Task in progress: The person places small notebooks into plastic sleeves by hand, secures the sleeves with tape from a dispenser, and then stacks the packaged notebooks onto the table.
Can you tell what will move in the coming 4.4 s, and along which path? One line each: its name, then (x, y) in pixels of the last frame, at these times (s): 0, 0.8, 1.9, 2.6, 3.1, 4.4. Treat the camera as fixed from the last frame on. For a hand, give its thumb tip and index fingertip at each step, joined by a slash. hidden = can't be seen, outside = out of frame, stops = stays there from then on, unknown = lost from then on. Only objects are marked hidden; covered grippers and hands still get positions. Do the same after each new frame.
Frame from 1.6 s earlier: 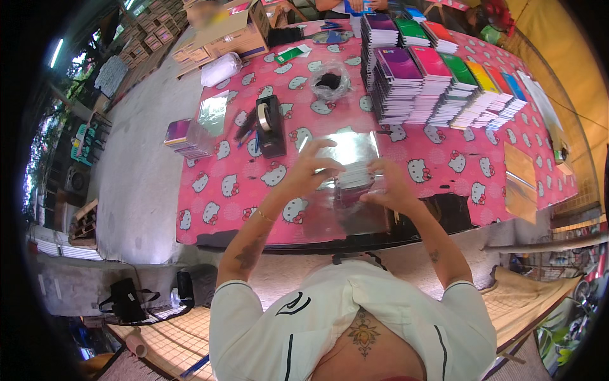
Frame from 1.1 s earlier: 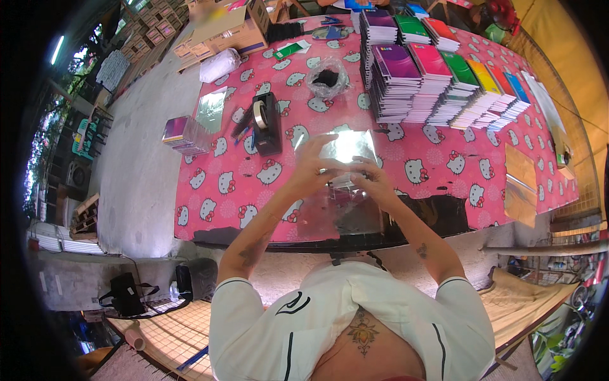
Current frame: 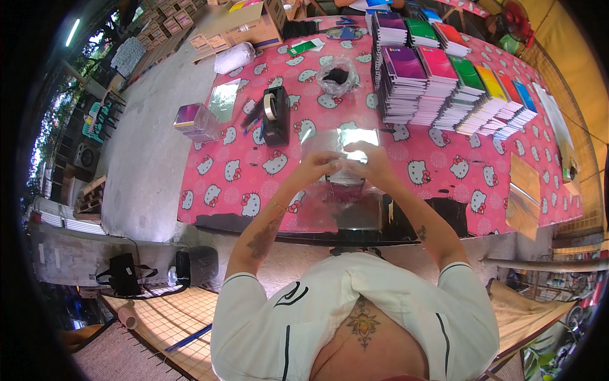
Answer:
plastic-wrapped pack of notebooks: (344, 182) (350, 181) (344, 179) (342, 172) (181, 106) (230, 91)
blue spiral notebook: (525, 95) (525, 95) (525, 95) (525, 95) (525, 95) (531, 141)
red spiral notebook: (511, 89) (511, 89) (511, 89) (511, 89) (511, 89) (534, 100)
left hand: (339, 165)/(342, 158) (344, 176)/(343, 157) (268, 146)/(266, 145) (332, 152)/(338, 155) (185, 116)/(185, 121) (520, 105)/(528, 99)
right hand: (346, 170)/(347, 143) (353, 173)/(353, 149) (354, 171)/(355, 157) (360, 173)/(365, 150) (345, 179)/(344, 160) (517, 158)/(520, 150)

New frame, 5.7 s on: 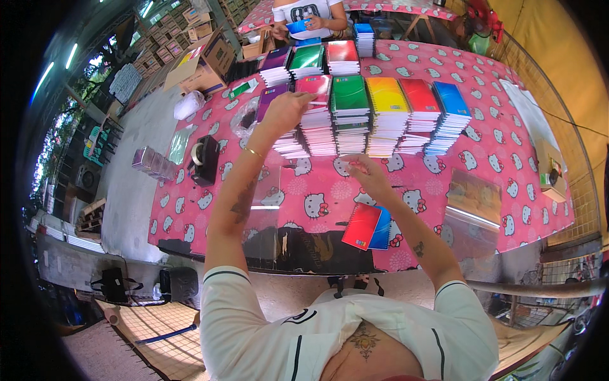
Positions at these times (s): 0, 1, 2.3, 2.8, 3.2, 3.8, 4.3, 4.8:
pink spiral notebook: (313, 90) (379, 228) (370, 231) (370, 231) hidden hidden hidden hidden
yellow spiral notebook: (387, 94) (387, 94) (389, 97) (382, 224) (383, 221) hidden hidden hidden
green spiral notebook: (349, 93) (349, 93) (349, 93) (361, 180) (365, 235) (365, 235) hidden hidden
yellow spiral notebook: hidden hidden hidden (393, 97) (393, 97) (357, 237) (363, 231) hidden
red spiral notebook: (420, 95) (420, 95) (420, 95) (420, 95) (420, 95) (375, 237) (381, 232) hidden
purple spiral notebook: (270, 99) (270, 99) (270, 99) (270, 99) (270, 99) (270, 99) (272, 102) (358, 250)
left hand: (308, 109)/(314, 97) (360, 244)/(371, 234) (368, 157)/(370, 136) (359, 153)/(356, 154) (392, 154)/(387, 143) (386, 201)/(375, 191) (265, 109)/(247, 108) (373, 230)/(384, 221)
right hand: (347, 169)/(343, 160) (428, 161)/(421, 157) (386, 147)/(389, 127) (396, 212)/(392, 203) (412, 141)/(410, 125) (389, 221)/(381, 214) (393, 218)/(393, 205) (398, 219)/(392, 218)

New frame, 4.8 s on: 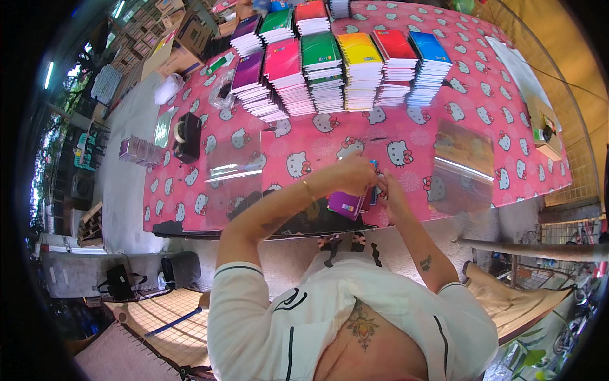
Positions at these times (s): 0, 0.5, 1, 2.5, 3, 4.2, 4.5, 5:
purple spiral notebook: (346, 203) (333, 189) hidden hidden hidden hidden hidden hidden
bundle of assorted spiral notebooks: hidden (334, 189) (300, 192) (300, 191) (231, 173) (229, 169) (229, 169) (234, 168)
clear plastic wrapping sheet: (234, 173) (234, 173) (234, 173) (234, 173) (234, 173) (229, 170) (227, 166) (235, 159)
left hand: (362, 182)/(372, 173) (315, 205)/(314, 179) (303, 207)/(296, 171) (304, 208)/(296, 173) (228, 166)/(230, 171) (221, 210)/(221, 205) (213, 171)/(217, 169) (240, 143)/(240, 140)
right hand: (387, 170)/(382, 171) (335, 178)/(336, 172) (296, 209)/(323, 168) (300, 204)/(310, 174) (243, 168)/(250, 171) (255, 202)/(256, 197) (228, 192)/(227, 175) (227, 198)/(226, 178)

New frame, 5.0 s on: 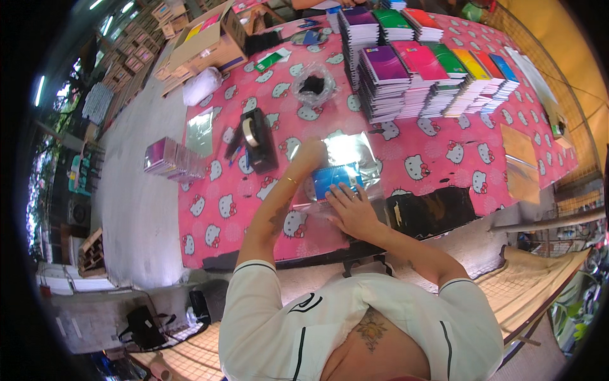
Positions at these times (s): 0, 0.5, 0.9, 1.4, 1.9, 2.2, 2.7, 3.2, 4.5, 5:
bundle of assorted spiral notebooks: (338, 181) (335, 179) (342, 174) (337, 179) (338, 176) (339, 179) (341, 181) (340, 178) (347, 192) (346, 195)
clear plastic wrapping sheet: (339, 170) (341, 168) (345, 171) (336, 175) (337, 175) (335, 180) (336, 181) (341, 176) (341, 191) (338, 191)
left hand: (327, 152)/(325, 148) (326, 150)/(328, 137) (329, 162)/(329, 157) (343, 185)/(342, 182) (344, 186)/(340, 174) (280, 186)/(266, 180) (260, 163)/(264, 162) (341, 176)/(331, 184) (256, 153)/(255, 154) (306, 184)/(308, 171)
right hand: (333, 218)/(331, 193) (333, 216)/(331, 193) (333, 214)/(330, 191) (334, 212)/(329, 189) (352, 194)/(346, 175) (354, 194)/(348, 180) (356, 196)/(351, 182) (354, 195)/(351, 184) (352, 194)/(349, 181) (334, 201)/(335, 182)

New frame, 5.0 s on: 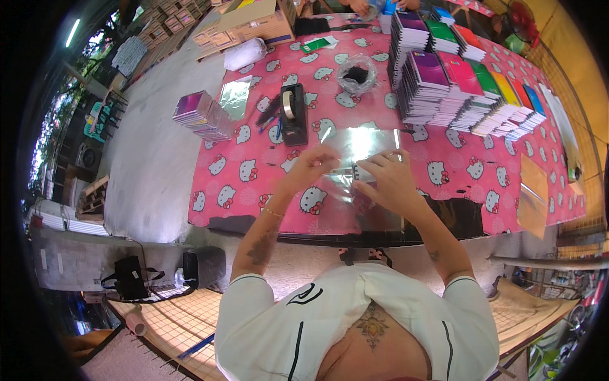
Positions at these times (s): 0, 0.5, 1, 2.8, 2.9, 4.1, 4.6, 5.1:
clear plastic wrapping sheet: (364, 174) (370, 174) (366, 171) (366, 174) (366, 175) (374, 166) stops
left hand: (332, 164)/(336, 152) (363, 162)/(369, 158) (364, 162)/(361, 146) (342, 145)/(335, 141) (351, 152)/(344, 145) (68, 272)/(61, 280) unknown
right hand: (358, 183)/(362, 166) (384, 194)/(383, 172) (375, 155)/(370, 151) (375, 167)/(382, 147) (375, 167)/(382, 147) (226, 260)/(213, 249) (208, 233)/(198, 217) (208, 234)/(201, 218)

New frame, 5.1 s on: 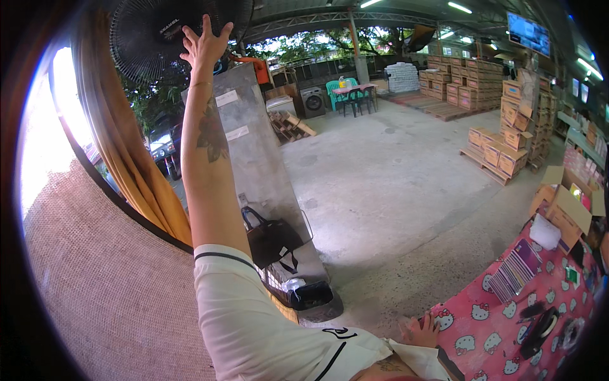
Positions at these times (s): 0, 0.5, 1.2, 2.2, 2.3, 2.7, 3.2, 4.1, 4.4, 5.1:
right hand: (404, 336)/(414, 320) (404, 337)/(413, 321) (404, 337)/(414, 321) outside outside unknown

